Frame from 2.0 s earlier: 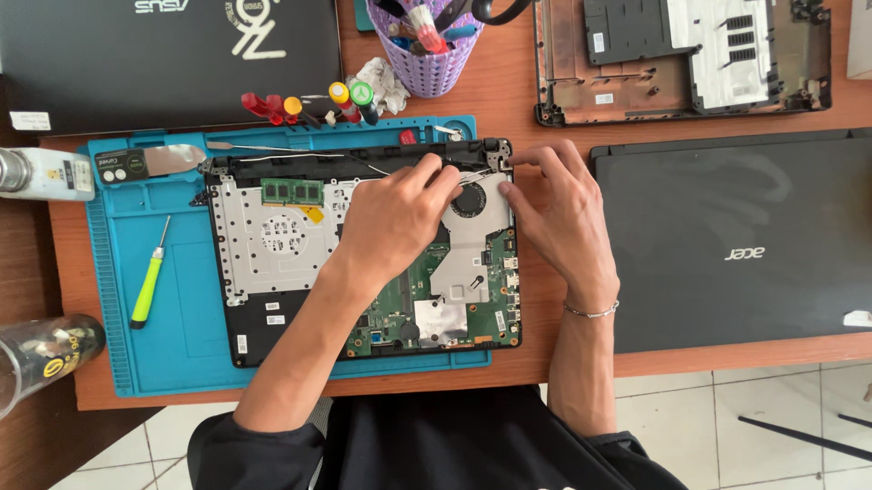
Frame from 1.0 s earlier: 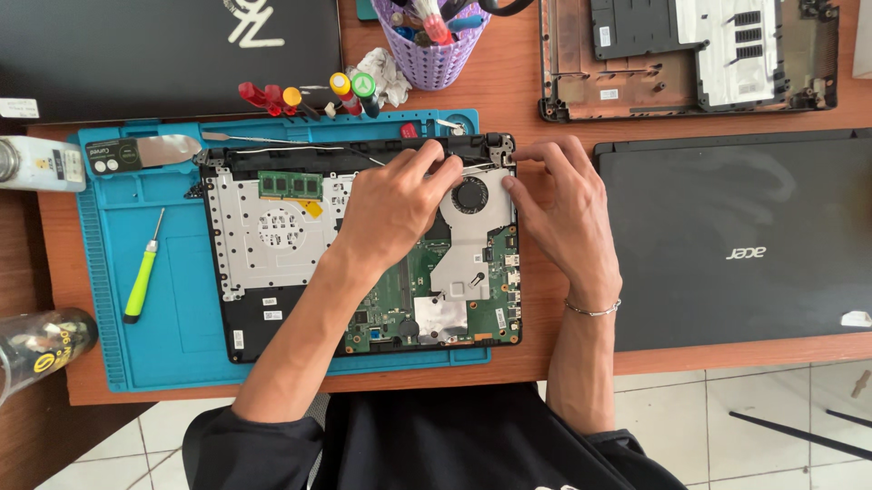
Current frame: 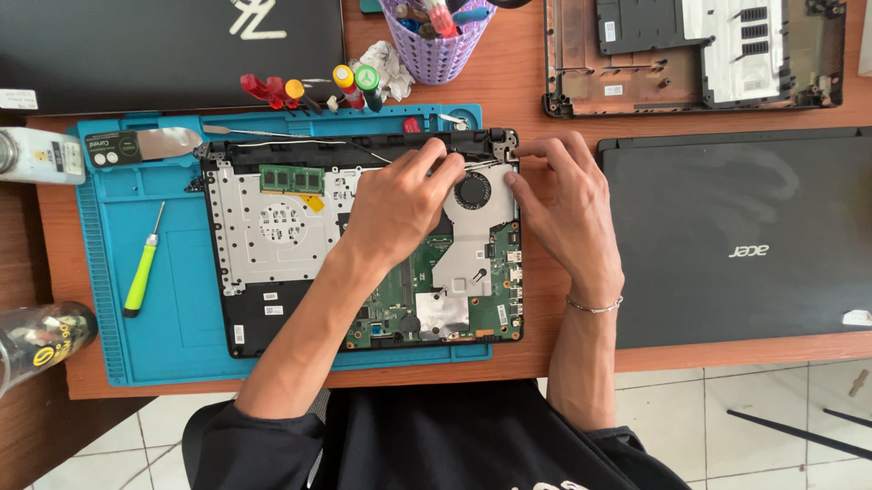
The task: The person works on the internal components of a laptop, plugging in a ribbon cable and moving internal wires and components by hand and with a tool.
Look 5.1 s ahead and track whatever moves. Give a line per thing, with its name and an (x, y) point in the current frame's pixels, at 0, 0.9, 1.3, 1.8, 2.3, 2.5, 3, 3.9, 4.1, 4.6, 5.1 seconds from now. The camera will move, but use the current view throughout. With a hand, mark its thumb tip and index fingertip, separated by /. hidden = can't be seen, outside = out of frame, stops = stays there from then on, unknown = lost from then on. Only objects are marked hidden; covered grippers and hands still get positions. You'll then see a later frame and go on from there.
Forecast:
left hand: (452, 179)/(451, 171) (441, 181)/(461, 157) (461, 177)/(461, 158) (452, 178)/(463, 160) (445, 176)/(461, 162) (460, 176)/(459, 169) (461, 176)/(462, 171) (448, 179)/(464, 166) stops

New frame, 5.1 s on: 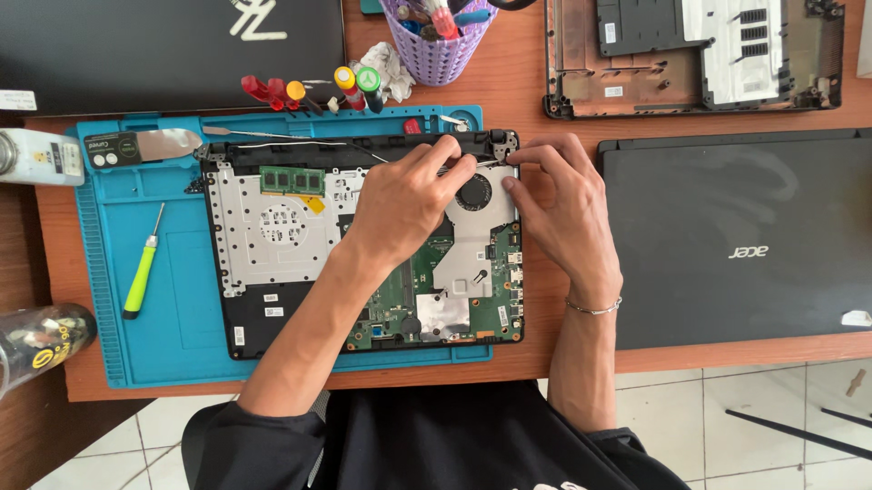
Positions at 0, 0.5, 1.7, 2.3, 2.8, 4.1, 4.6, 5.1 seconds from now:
left hand: (442, 180)/(465, 163) (443, 180)/(466, 161) (462, 175)/(461, 163) (450, 175)/(464, 162) stops

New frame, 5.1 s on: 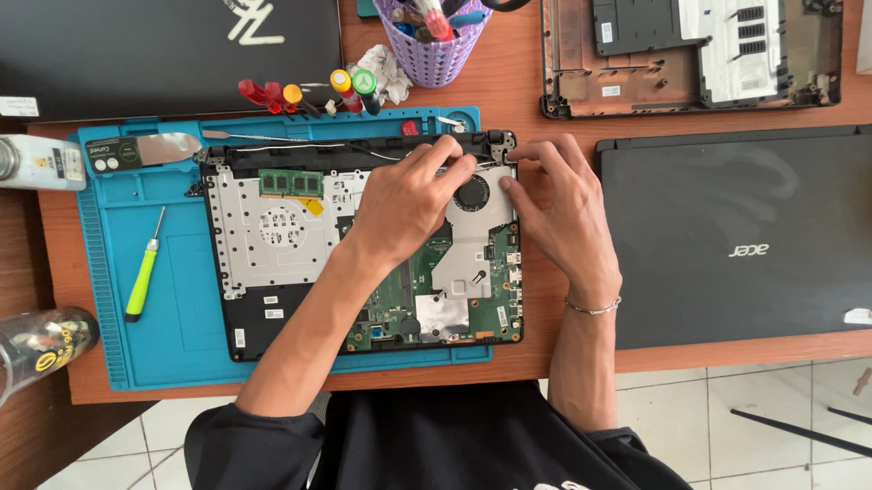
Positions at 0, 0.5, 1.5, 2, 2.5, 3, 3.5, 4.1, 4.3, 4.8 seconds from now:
left hand: (447, 179)/(466, 164) (448, 181)/(465, 166) (471, 182)/(466, 170) (456, 185)/(453, 173) (439, 182)/(445, 168) (440, 183)/(450, 167) (429, 185)/(446, 168) (432, 183)/(447, 166) (455, 181)/(452, 170) (455, 182)/(452, 170)

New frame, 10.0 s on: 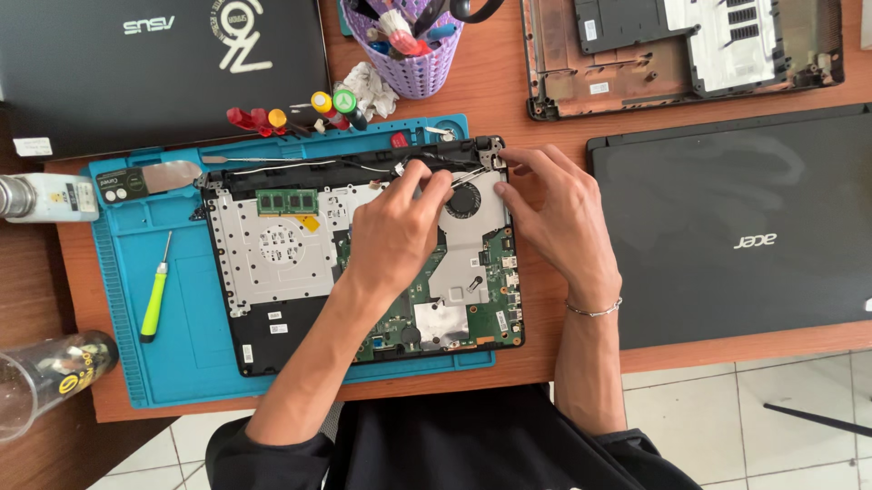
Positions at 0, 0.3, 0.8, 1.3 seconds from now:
left hand: (448, 194)/(444, 184) (431, 197)/(445, 179) (424, 188)/(444, 167) (447, 184)/(443, 175)

